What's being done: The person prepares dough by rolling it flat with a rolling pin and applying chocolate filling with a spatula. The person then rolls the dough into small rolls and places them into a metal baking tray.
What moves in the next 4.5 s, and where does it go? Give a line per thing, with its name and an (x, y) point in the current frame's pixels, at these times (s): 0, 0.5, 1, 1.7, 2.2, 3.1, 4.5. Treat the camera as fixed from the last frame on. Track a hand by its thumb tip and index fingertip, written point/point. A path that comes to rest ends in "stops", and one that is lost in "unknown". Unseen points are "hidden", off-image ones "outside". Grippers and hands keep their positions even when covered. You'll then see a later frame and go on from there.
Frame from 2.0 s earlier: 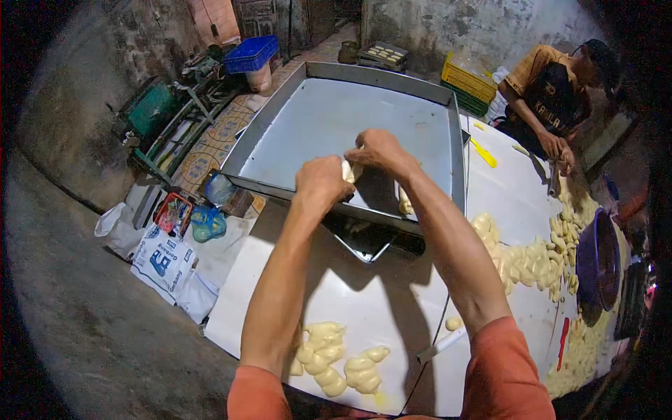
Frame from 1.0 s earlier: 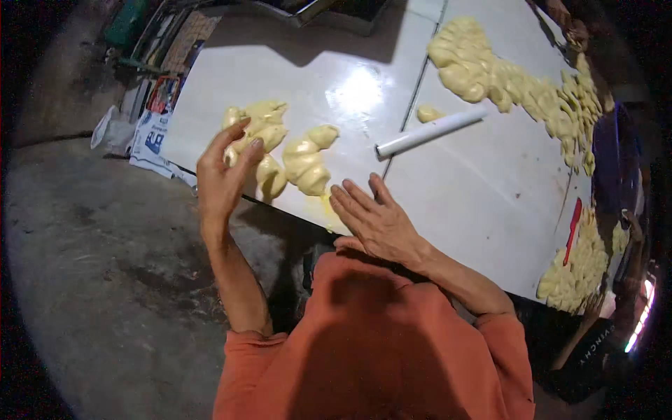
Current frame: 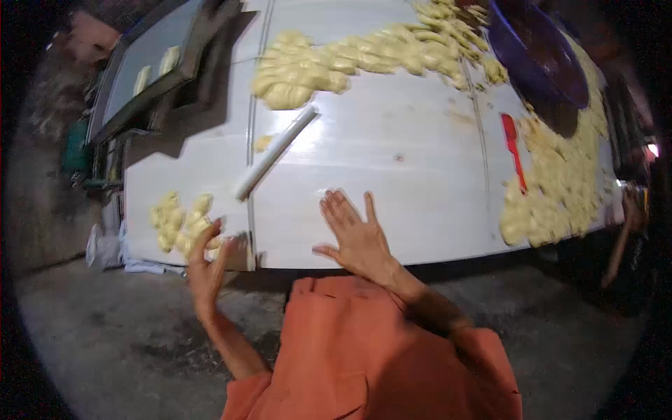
white rolling pin: (277, 152) (277, 152) (277, 152) (277, 152) (277, 152) (277, 152) (359, 192)
pale dough piece: (202, 206) (202, 206) (201, 211) (221, 191) (351, 185) (357, 198) (360, 194)
left hand: (229, 241)/(217, 223) (193, 250)/(182, 240) (206, 223)/(189, 208) (213, 215)/(212, 208) (210, 214)/(191, 197) (364, 240)/(349, 198) (348, 203)/(331, 172)
right hand: (322, 247)/(334, 198) (272, 181)/(266, 163) (215, 208)/(214, 199) (221, 207)/(223, 200) (353, 196)/(350, 183) (365, 232)/(368, 185) (375, 188)/(379, 156)

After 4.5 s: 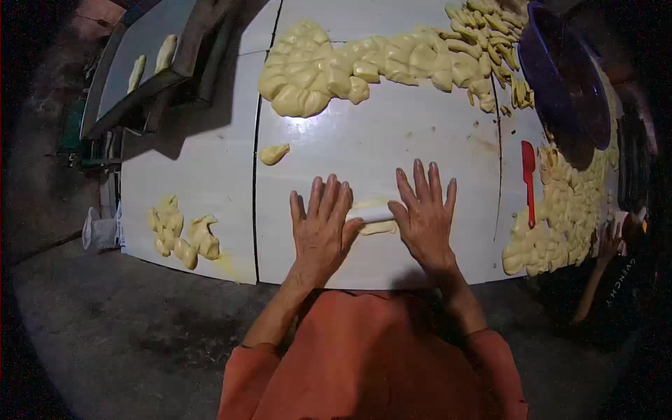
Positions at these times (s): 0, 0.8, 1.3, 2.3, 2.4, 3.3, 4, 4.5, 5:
white rolling pin: (373, 213) (376, 210) (378, 247) (412, 126) (424, 129) stops
pale dough piece: (374, 217) (373, 203) (375, 208) (371, 209) (376, 200) stops
pale dough piece: (202, 233) (202, 233) (202, 233) (202, 233) (202, 233) (199, 239) (224, 223) (221, 208) (236, 203)
left hand: (359, 221)/(344, 188) (362, 185)/(356, 148) (364, 257)/(352, 221) (373, 205)/(367, 166) (386, 209)/(369, 164) (222, 238)/(196, 231) (220, 222)/(214, 211) (242, 218)/(198, 188) (227, 217)/(222, 206)
right hand: (388, 206)/(396, 174) (389, 213)/(392, 177) (398, 251)/(392, 228) (419, 148)/(422, 122) (398, 181)/(392, 149) (199, 233)/(199, 220) (244, 221)/(230, 205) (211, 213)/(219, 202) (234, 214)/(234, 206)

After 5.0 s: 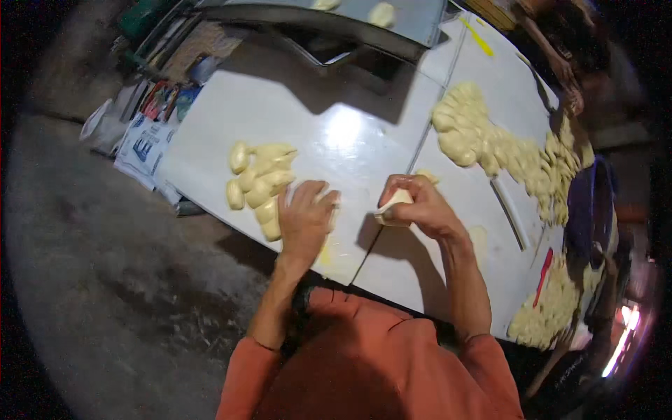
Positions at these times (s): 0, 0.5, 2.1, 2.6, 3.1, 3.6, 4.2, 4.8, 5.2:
pale dough piece: (396, 206) (502, 273) (501, 279) (501, 279) (503, 278) (503, 266) (490, 276) stops
left hand: (331, 207)/(334, 193) (342, 210)/(332, 168) (413, 302)/(401, 290) (313, 295)/(290, 284) (495, 284)/(501, 271) (511, 273)/(505, 265) (482, 284)/(497, 263) (484, 287)/(494, 279) (479, 300)/(491, 284)
right hand: (387, 214)/(381, 206) (503, 271)/(504, 259) (455, 258)/(463, 232) (367, 301)/(367, 274) (504, 303)/(508, 293) (465, 298)/(480, 278) (497, 281)/(503, 269) (490, 287)/(494, 279) (512, 242)/(522, 229)

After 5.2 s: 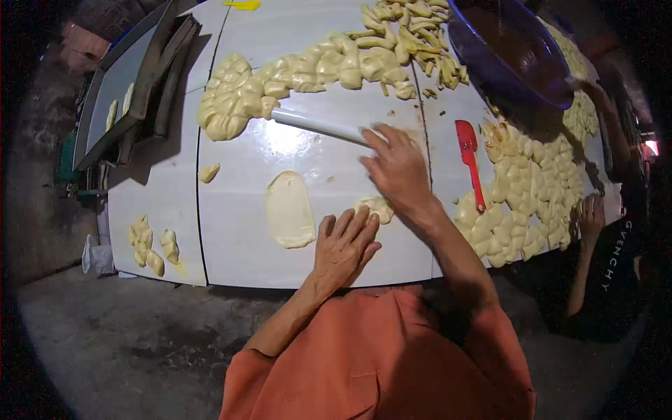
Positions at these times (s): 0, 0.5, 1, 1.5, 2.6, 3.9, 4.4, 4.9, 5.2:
white rolling pin: (328, 127) (365, 201) (366, 179) (381, 170) (372, 188) (371, 211) (372, 208) (370, 185) (363, 149)
pale dough piece: (376, 210) (372, 213) (372, 203) (371, 201) (377, 198) (374, 206) (373, 198) (374, 202) (369, 188)
left hand: (376, 247)/(376, 221) (352, 232)/(342, 201) (340, 160)/(327, 135) (357, 154)/(335, 121) (363, 199)/(354, 182) (358, 197)/(356, 191) (345, 184)/(341, 170) (344, 163)/(329, 137) (337, 104)/(321, 81)
right hand: (364, 160)/(364, 136) (392, 210)/(387, 185) (379, 152)/(384, 126) (400, 141)/(414, 113) (392, 194)/(390, 170) (382, 188)/(383, 185) (397, 182)/(393, 162) (382, 155)/(385, 123) (366, 106)/(370, 75)

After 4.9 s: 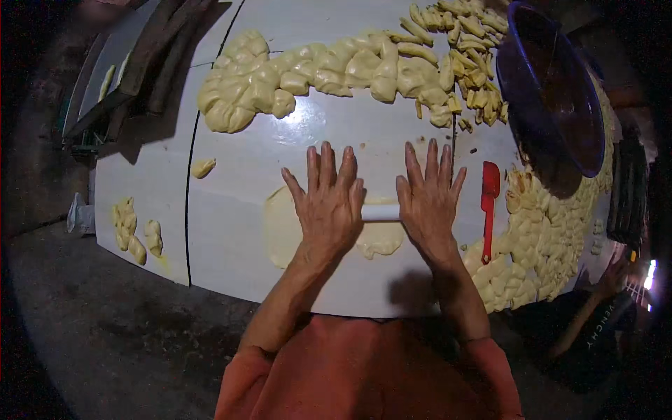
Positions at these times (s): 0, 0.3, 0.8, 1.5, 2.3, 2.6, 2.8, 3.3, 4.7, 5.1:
white rolling pin: (380, 212) (381, 174) (383, 227) (383, 255) (395, 238) (391, 234) (391, 234) (385, 234) (383, 253) (452, 205)
pale dough piece: (379, 229) (377, 213) (384, 220) (380, 222) stops
left hand: (356, 183)/(345, 151) (361, 113)/(348, 83) (369, 204)/(364, 165) (369, 268)/(361, 236) (367, 254)/(366, 229) (379, 276)/(379, 261) (380, 280)/(382, 259) (371, 249)/(362, 217) (362, 273)/(350, 231) (385, 216)/(371, 172)
right hand: (399, 179)/(409, 145) (395, 125)/(408, 90) (395, 232)/(399, 196) (394, 267)/(392, 237) (398, 255)/(391, 246) (398, 272)/(394, 264) (400, 281)/(396, 270) (401, 241)/(406, 208) (410, 265)/(408, 242) (394, 221)/(410, 183)

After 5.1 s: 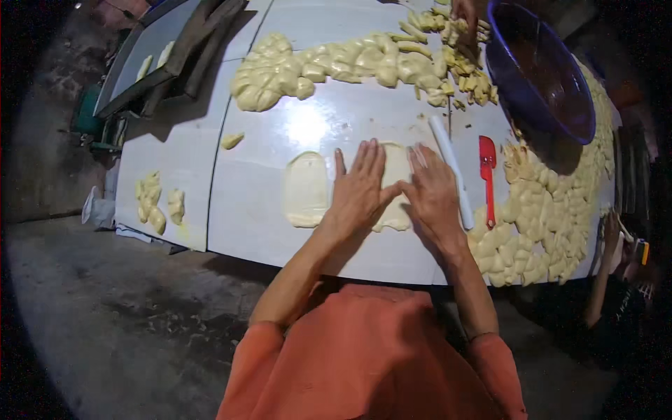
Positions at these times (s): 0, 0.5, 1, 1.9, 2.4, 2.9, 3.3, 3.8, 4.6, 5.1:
red spatula: (488, 180) (488, 180) (485, 178) (567, 51) (552, 60) (538, 105) (544, 108) (549, 110) (415, 202) (420, 197)
left hand: (392, 187)/(379, 147) (315, 191)/(295, 152) (304, 207)/(285, 172) (314, 243)/(300, 221) (319, 249)/(308, 229) (315, 251)/(313, 233) (310, 251)/(308, 237) (313, 252)/(310, 233) (316, 251)/(317, 233) (316, 252)/(317, 233)
right hand: (400, 186)/(412, 152) (302, 202)/(310, 157) (483, 177)/(497, 170) (572, 56)/(564, 56) (562, 70)/(560, 63) (535, 106)/(534, 99) (541, 110)/(538, 106) (548, 107)/(543, 111) (426, 207)/(423, 197) (433, 210)/(431, 196)

